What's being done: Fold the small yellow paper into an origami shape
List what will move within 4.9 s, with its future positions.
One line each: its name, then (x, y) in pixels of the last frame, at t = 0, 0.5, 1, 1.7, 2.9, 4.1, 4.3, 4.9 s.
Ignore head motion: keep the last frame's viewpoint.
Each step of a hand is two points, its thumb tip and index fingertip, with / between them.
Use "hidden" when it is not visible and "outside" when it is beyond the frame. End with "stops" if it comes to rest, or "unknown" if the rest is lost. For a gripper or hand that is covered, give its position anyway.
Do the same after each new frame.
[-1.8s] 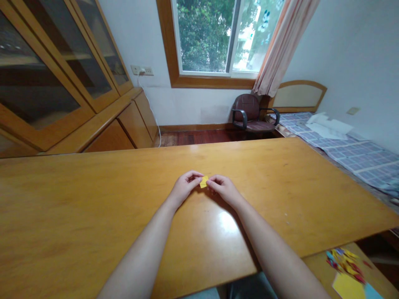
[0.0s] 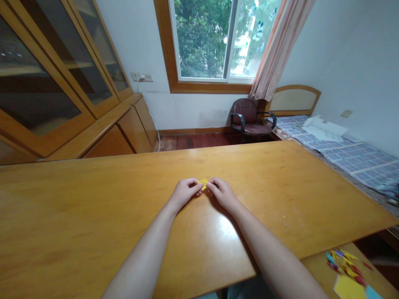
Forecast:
left hand: (204, 186)/(202, 191) (204, 185)/(202, 190) (203, 184)/(201, 187) (199, 180)/(198, 175) (202, 184)/(200, 176) stops
right hand: (208, 184)/(208, 189) (208, 183)/(209, 189) (206, 185)/(206, 188) (209, 187)/(206, 187) (207, 187)/(208, 190) (211, 183)/(208, 181) (211, 186)/(207, 184) (209, 187)/(207, 187)

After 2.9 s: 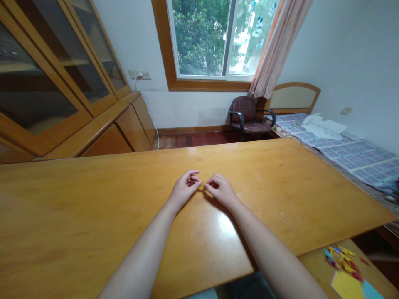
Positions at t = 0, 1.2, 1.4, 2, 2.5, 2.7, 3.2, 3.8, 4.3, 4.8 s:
right hand: (205, 185)/(207, 188) (210, 181)/(207, 179) (209, 184)/(205, 182) (208, 185)/(205, 185) stops

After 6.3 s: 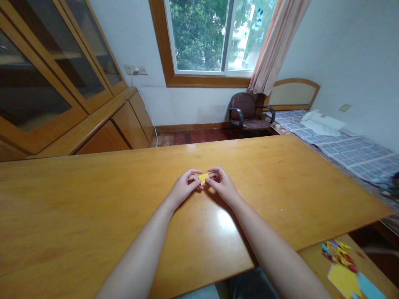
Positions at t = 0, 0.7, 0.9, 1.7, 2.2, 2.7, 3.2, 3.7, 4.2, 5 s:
left hand: (202, 181)/(201, 175) (204, 184)/(203, 176) (203, 184)/(203, 175) (202, 184)/(202, 173) (201, 182)/(201, 172) (202, 182)/(201, 171) (201, 180)/(199, 169) (203, 181)/(201, 180) (201, 181)/(201, 184) (202, 180)/(202, 180)

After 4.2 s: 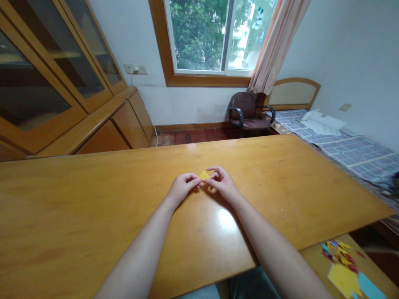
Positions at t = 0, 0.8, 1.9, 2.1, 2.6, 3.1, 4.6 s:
right hand: (206, 181)/(208, 171) (208, 178)/(210, 171) (205, 180)/(206, 181) (206, 180)/(205, 180) (205, 182)/(201, 181) (205, 184)/(199, 182) (204, 182)/(205, 183)

